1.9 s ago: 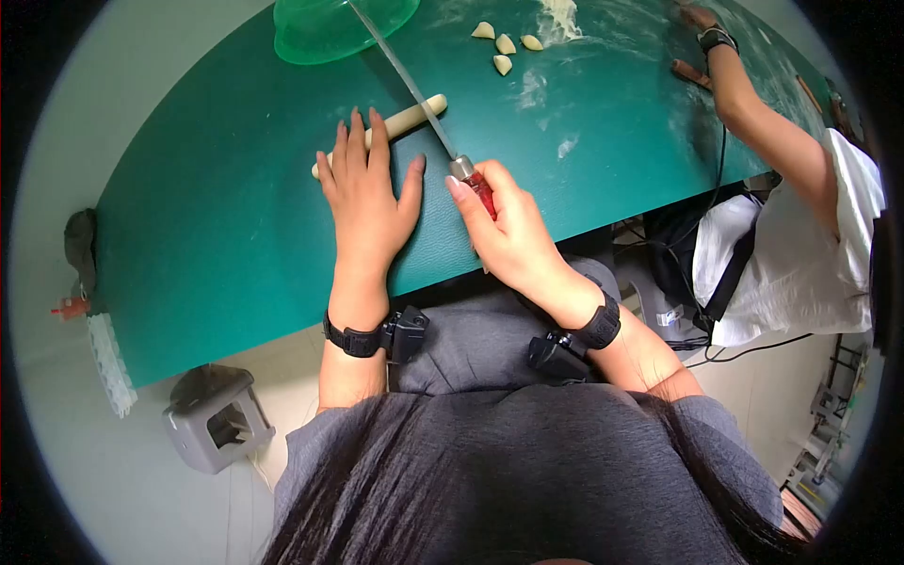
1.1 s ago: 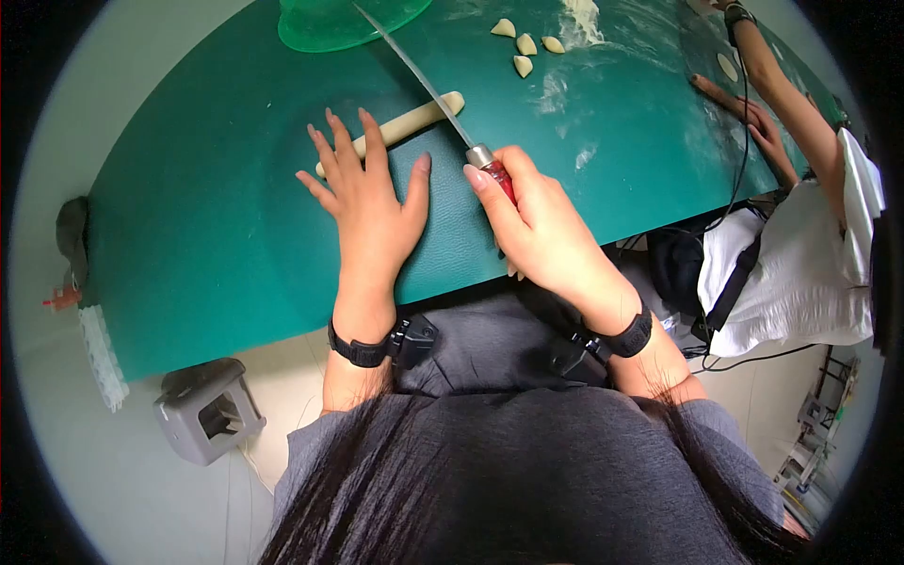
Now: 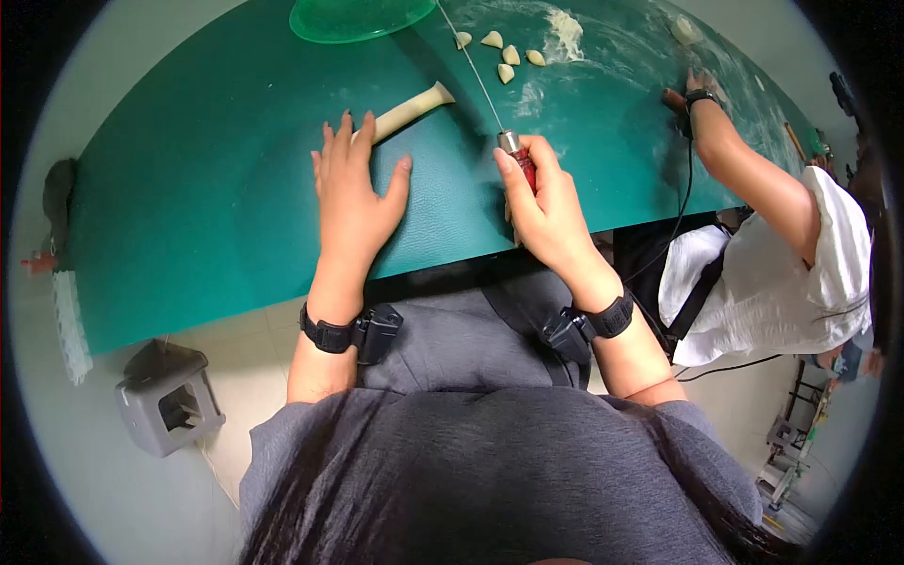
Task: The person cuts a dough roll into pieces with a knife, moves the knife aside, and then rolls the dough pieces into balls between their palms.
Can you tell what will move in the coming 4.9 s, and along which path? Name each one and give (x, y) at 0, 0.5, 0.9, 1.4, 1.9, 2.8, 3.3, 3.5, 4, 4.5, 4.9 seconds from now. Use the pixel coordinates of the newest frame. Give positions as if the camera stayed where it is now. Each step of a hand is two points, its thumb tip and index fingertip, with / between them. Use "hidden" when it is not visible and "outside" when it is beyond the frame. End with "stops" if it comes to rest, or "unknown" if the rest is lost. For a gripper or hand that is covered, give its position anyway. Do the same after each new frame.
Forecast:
cleaver with red handle: (484, 90) (475, 93) (467, 98) (454, 110) (451, 105) (443, 85) (440, 83) (445, 88) (443, 83) (445, 91) (460, 86)
long dough roll: (391, 120) (396, 121) (403, 120) (421, 131) (417, 126) (410, 125) (413, 128) (414, 126) (414, 124) (424, 132) (440, 123)
left hand: (406, 160)/(368, 115) (408, 156)/(380, 117) (416, 145)/(391, 113) (416, 146)/(411, 130) (408, 136)/(399, 122) (403, 137)/(395, 123) (406, 144)/(397, 127) (408, 140)/(399, 124) (409, 140)/(399, 124) (412, 160)/(410, 135) (425, 153)/(429, 129)
right hand: (496, 160)/(504, 159) (497, 161)/(500, 159) (494, 160)/(501, 157) (493, 182)/(504, 170) (487, 170)/(495, 162) (484, 144)/(483, 153) (486, 147)/(487, 155) (487, 147)/(488, 154) (482, 148)/(488, 157) (491, 138)/(499, 163) (497, 127)/(506, 148)

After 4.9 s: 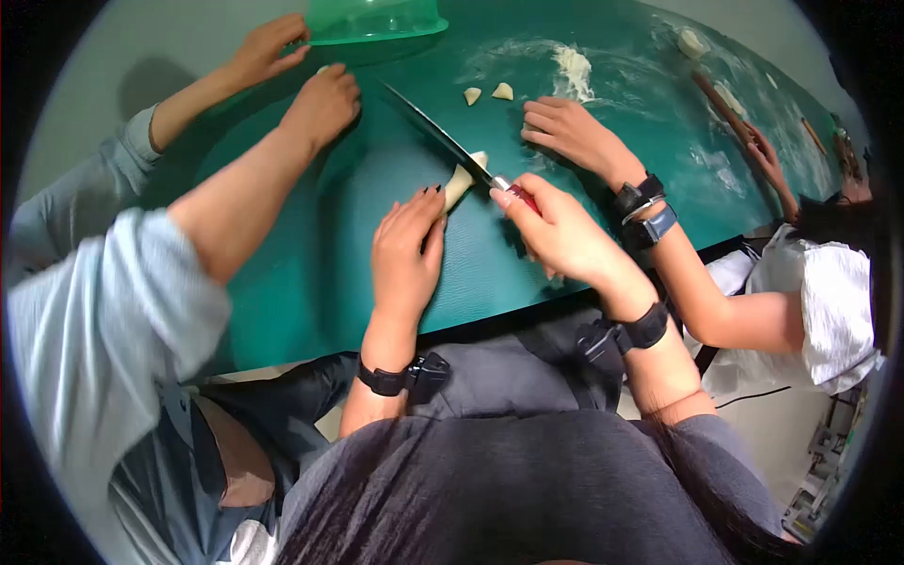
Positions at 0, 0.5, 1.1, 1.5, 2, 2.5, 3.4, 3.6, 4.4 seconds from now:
cleaver with red handle: (463, 157) (510, 165) (471, 205) (462, 201) (463, 202) (457, 192) (432, 184) (428, 191) (422, 193)
long dough roll: (452, 191) (446, 214) (440, 220) (438, 221) (436, 218) (435, 215) (411, 208) stops
left hand: (441, 219)/(442, 197) (447, 227)/(435, 203) (437, 236)/(422, 216) (430, 238)/(418, 217) (427, 236)/(415, 216) (426, 236)/(417, 213) (404, 221)/(390, 208) stops
right hand: (499, 197)/(514, 212) (543, 255)/(548, 259) (512, 273)/(523, 271) (507, 271)/(519, 271) (504, 268)/(515, 264) (499, 242)/(510, 251) (482, 250)/(486, 257) (475, 261)/(484, 259) (467, 262)/(483, 255)

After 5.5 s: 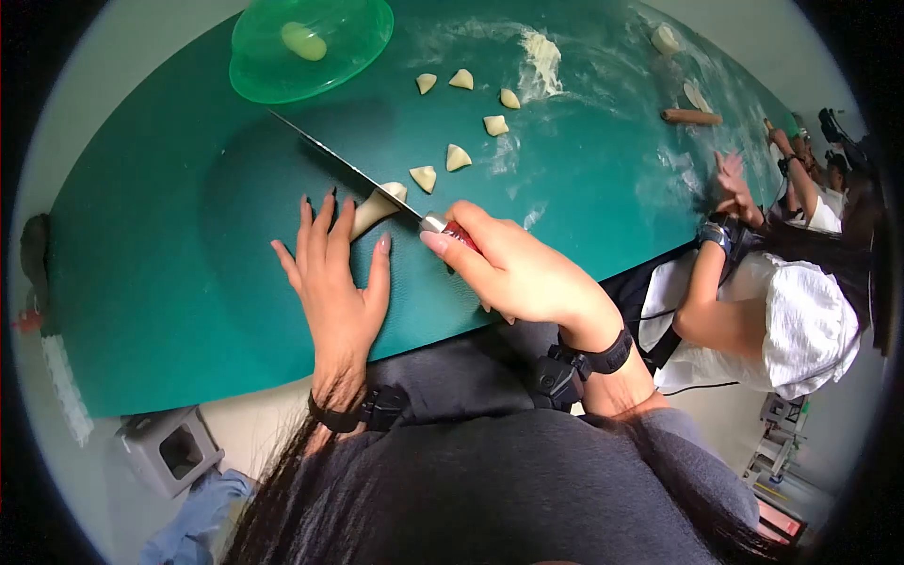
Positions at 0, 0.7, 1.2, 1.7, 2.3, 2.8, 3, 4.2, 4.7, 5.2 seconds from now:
cleaver with red handle: (383, 191) (373, 208) (367, 234) (367, 228) (359, 220) (367, 218) (364, 229) (346, 227) (339, 222) (333, 199)
long dough roll: (371, 212) (361, 233) (369, 244) (367, 246) (364, 241) (364, 244) (353, 249) (344, 241) (341, 236) (338, 248)
left hand: (377, 243)/(350, 198) (360, 246)/(348, 230) (364, 248)/(354, 239) (372, 252)/(358, 237) (370, 256)/(357, 238) (351, 265)/(335, 258) (343, 256)/(328, 253) (342, 254)/(326, 244) (340, 256)/(327, 239) (340, 267)/(328, 248)
right hand: (432, 240)/(451, 246) (426, 285)/(436, 288) (424, 305)/(436, 298) (415, 299)/(431, 296) (401, 265)/(424, 276) (433, 288)/(437, 298) (431, 300)/(439, 308) (400, 294)/(418, 292) (390, 274)/(408, 273) (370, 252)/(380, 249)

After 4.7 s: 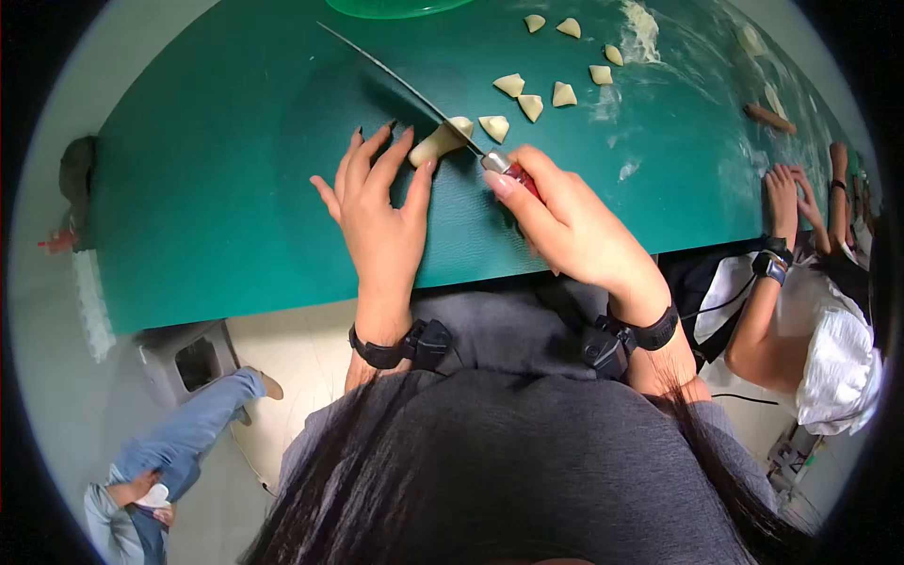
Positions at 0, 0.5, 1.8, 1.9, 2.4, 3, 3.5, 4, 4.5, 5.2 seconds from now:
cleaver with red handle: (445, 121) (439, 101) (447, 170) (449, 165) (442, 151) (423, 192) (440, 184) (446, 192) (443, 179) (641, 132)
long dough roll: (439, 141) (433, 154) (449, 169) (451, 168) (439, 179) (451, 192) (451, 192) (451, 192) (451, 192) hidden
left hand: (431, 166)/(418, 146) (429, 177)/(418, 155) (438, 189)/(423, 175) (439, 189)/(426, 174) (439, 197)/(414, 176) (380, 226)/(357, 223) (379, 226)/(367, 216) (377, 228)/(367, 216) (381, 225)/(370, 216) (449, 198)/(439, 179)
right hand: (495, 183)/(508, 190) (479, 154)/(482, 160) (508, 225)/(519, 229) (508, 220)/(521, 226) (503, 197)/(508, 206) (483, 240)/(494, 240) (499, 243)/(514, 241) (508, 251)/(529, 249) (500, 214)/(511, 230) (638, 217)/(630, 214)

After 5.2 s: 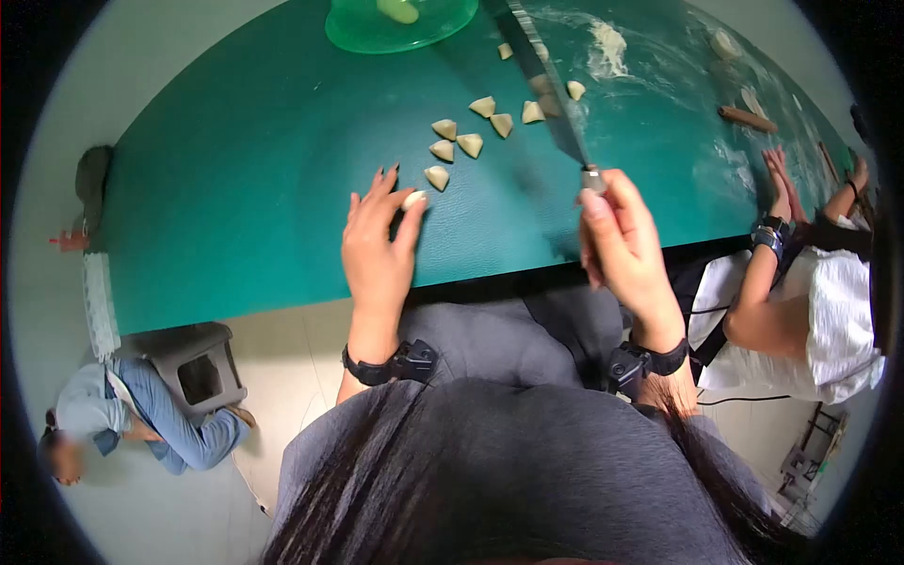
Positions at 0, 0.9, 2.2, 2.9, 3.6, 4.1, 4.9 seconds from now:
cleaver with red handle: (558, 113) (310, 156) (321, 160) stops
small rounded dough piece: (414, 201) (275, 254) (526, 200) hidden hidden (526, 187) (526, 187)
small dough wedge: (575, 89) (575, 89) (618, 132) hidden hidden hidden hidden
left hand: (419, 202)/(410, 187) (275, 239)/(266, 240) (543, 209)/(542, 174) (616, 177)/(608, 119) (680, 221)/(662, 125) (693, 281)/(709, 205) (718, 276)/(731, 179)
right hand: (581, 198)/(576, 199) (328, 207)/(335, 184) (611, 114)/(604, 118) (632, 148)/(558, 136) (636, 168)/(562, 141) (654, 157)/(586, 125) (609, 164)/(515, 158)

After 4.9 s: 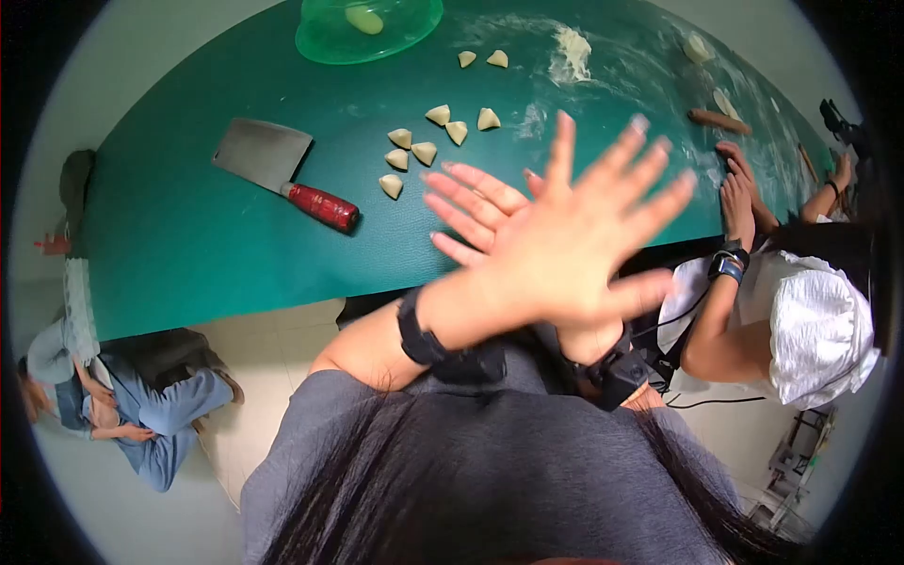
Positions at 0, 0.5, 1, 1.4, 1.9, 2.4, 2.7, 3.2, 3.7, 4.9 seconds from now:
small dough wedge: hidden hidden (607, 151) (616, 142) (625, 133) hidden hidden hidden hidden hidden
left hand: (668, 285)/(685, 183) (656, 320)/(666, 189) (592, 253)/(568, 126) (493, 267)/(460, 135) (465, 294)/(436, 155) (351, 247)/(350, 179) (359, 253)/(357, 194) (465, 178)/(460, 117) (535, 202)/(533, 118) (597, 248)/(606, 175)
right hand: (555, 170)/(457, 167) (627, 164)/(551, 120) (602, 115)/(605, 89) (594, 116)/(619, 86) (678, 86)/(669, 70) (484, 133)/(483, 103) (488, 119)/(492, 100) (518, 143)/(440, 159) (558, 155)/(454, 143) (596, 165)/(525, 140)

